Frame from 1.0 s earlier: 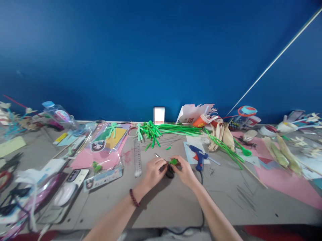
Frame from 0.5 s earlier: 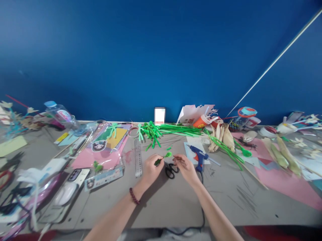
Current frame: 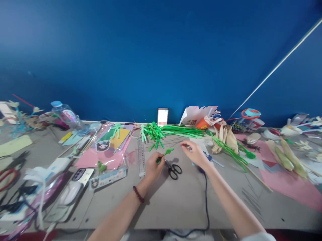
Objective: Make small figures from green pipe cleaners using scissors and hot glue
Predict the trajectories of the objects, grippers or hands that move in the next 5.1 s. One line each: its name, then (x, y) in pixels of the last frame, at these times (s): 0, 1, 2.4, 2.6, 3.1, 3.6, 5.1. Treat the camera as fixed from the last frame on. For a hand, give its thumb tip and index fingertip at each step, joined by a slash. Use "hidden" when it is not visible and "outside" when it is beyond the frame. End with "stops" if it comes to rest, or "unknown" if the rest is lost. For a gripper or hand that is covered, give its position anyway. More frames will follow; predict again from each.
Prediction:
green pipe cleaner figure with coiled head: (165, 155) (164, 154) (167, 151) (167, 127) (164, 135) (164, 135) (169, 135)
long green pipe cleaner: hidden hidden (200, 138) (204, 132) (192, 140) (190, 135) (183, 137)
left hand: (163, 157)/(164, 160) (164, 156)/(165, 160) (170, 145)/(168, 148) (170, 131)/(165, 131) (163, 136)/(163, 137) (164, 137)/(165, 136) (167, 138)/(169, 138)
right hand: (184, 146)/(180, 145) (174, 128)/(172, 128) (194, 137)/(189, 137) (208, 134)/(202, 131) (185, 137)/(180, 137) (185, 134)/(182, 136) (180, 140)/(178, 140)

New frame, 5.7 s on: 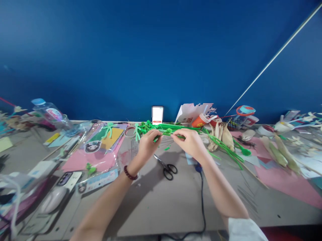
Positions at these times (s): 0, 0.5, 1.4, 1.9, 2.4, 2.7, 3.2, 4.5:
left hand: (161, 136)/(162, 137) (162, 137)/(164, 135) (160, 135)/(163, 134) (161, 134)/(162, 135) (164, 134)/(162, 134) (165, 135)/(162, 138) (167, 138)/(163, 141) (162, 135)/(162, 137)
right hand: (174, 136)/(173, 139) (173, 136)/(171, 138) (172, 137)/(170, 138) (172, 136)/(169, 138) (171, 135)/(170, 139) (170, 136)/(169, 140) (169, 137)/(167, 140) (168, 135)/(169, 142)

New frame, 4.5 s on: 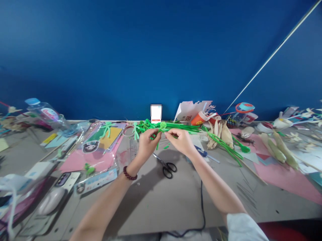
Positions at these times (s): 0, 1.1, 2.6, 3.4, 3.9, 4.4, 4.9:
green pipe cleaner figure with coiled head: (160, 134) (160, 135) (160, 136) (164, 135) (162, 138) (163, 139) (163, 142)
right hand: (166, 133)/(167, 140) (166, 135)/(162, 137) (168, 131)/(162, 129) (171, 130)/(165, 129) (168, 132)/(164, 132) (168, 133)/(165, 132) (170, 132)/(169, 134)

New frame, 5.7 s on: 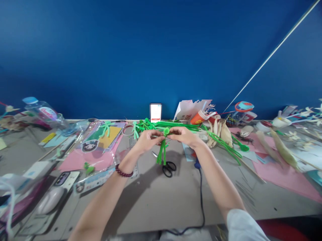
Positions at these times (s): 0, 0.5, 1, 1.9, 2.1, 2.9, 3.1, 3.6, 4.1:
green pipe cleaner figure with coiled head: (164, 143) (161, 139) (161, 137) (163, 136) (164, 135) (166, 137) (165, 140) (163, 144) (163, 140)
left hand: (167, 138)/(164, 137) (164, 134)/(161, 135) (160, 130)/(158, 132) (162, 131)/(159, 131) (162, 131)/(160, 132) (164, 133)/(161, 133) (165, 136)/(164, 137) (162, 139)/(164, 142) (164, 134)/(161, 135)
right hand: (168, 137)/(167, 135) (166, 133)/(164, 131) (165, 132)/(160, 130) (165, 130)/(166, 132) (165, 130)/(164, 130) (167, 131)/(165, 131) (168, 133)/(168, 134) (169, 138)/(169, 139) (168, 133)/(165, 132)

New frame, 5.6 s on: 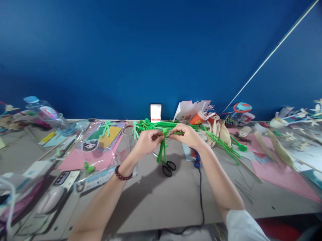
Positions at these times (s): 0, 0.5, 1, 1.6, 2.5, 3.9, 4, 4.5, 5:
green pipe cleaner figure with coiled head: (163, 144) (163, 144) (161, 142) (160, 140) (157, 139) (166, 139) stops
left hand: (164, 137)/(164, 140) (165, 139)/(164, 142) (165, 136)/(158, 141) (163, 132)/(159, 135) (162, 132)/(157, 136) (164, 132)/(162, 131) (164, 132)/(161, 130) (163, 133)/(159, 128) (163, 134)/(162, 131)
right hand: (169, 136)/(169, 136) (172, 138)/(169, 140) (169, 133)/(167, 136) (166, 133)/(166, 134) (168, 136)/(165, 138) (167, 133)/(164, 135) (167, 133)/(164, 135) (168, 131)/(165, 134) (166, 133)/(164, 127)

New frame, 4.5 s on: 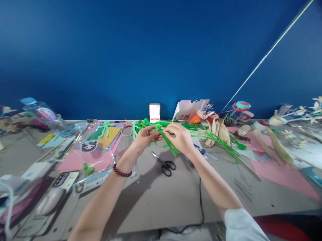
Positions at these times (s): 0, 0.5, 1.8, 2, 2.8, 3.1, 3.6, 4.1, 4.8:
green pipe cleaner figure with coiled head: (165, 138) (163, 138) (161, 145) (159, 145) (159, 145) (155, 138) (159, 136) (160, 138) (155, 137)
left hand: (161, 133)/(158, 128) (161, 133)/(160, 131) (165, 139)/(164, 139) (164, 140)/(162, 142) (163, 138)/(162, 140) (158, 131)/(155, 132) (155, 128)/(157, 129) (161, 130)/(159, 132) (159, 132)/(158, 134)
right hand: (167, 131)/(163, 134) (165, 132)/(163, 127) (168, 132)/(168, 135) (167, 133)/(169, 137) (169, 132)/(168, 135) (166, 135)/(164, 138) (168, 132)/(168, 134) (168, 132)/(168, 135) (168, 135)/(167, 138)

